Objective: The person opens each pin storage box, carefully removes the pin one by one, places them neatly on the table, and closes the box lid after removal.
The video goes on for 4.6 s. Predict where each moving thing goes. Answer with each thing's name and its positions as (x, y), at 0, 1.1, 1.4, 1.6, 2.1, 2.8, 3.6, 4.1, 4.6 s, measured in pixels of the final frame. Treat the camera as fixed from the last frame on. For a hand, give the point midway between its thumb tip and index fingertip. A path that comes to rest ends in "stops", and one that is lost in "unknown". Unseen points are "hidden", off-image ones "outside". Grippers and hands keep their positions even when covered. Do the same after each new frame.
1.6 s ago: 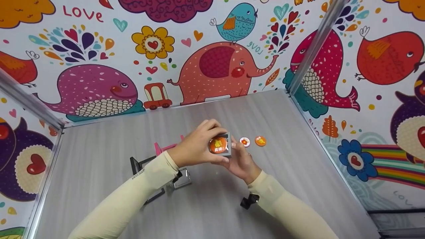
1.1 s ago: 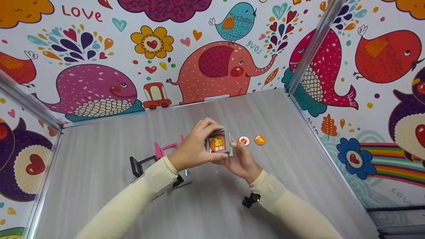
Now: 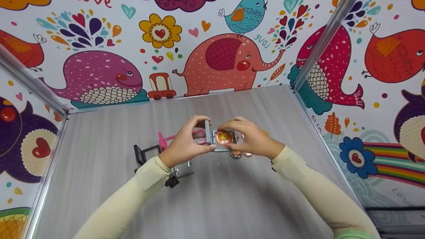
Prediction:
gray pin storage box: (220, 139) (208, 161) (207, 162) (206, 163) stops
round orange pin with white lettering: (224, 137) (262, 146) (260, 149) stops
left hand: (214, 137) (202, 161) (201, 162) (201, 162) (181, 171) (147, 185) (161, 179) (165, 183) (165, 183)
right hand: (220, 142) (258, 150) (256, 153) (256, 154) (256, 150) (219, 159) (202, 164) (197, 166) (196, 170)

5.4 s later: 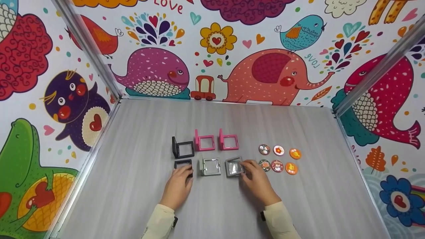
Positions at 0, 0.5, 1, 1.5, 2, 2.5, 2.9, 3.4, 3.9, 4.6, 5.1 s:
left hand: (192, 177) (196, 171) (203, 171) (210, 170) (219, 176) (220, 179) (219, 179) (219, 180) (219, 180) (219, 178) (201, 149)
right hand: (240, 172) (241, 175) (242, 176) (242, 176) (242, 176) (241, 175) (227, 156) (217, 151) (229, 153) (234, 154) (233, 155)

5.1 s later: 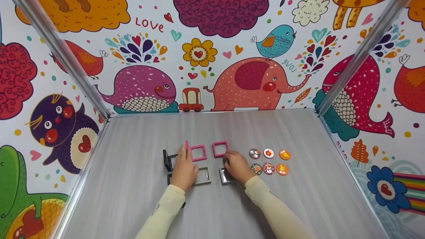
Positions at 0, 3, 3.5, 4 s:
right hand: (225, 162) (165, 163) (169, 156) (171, 148)

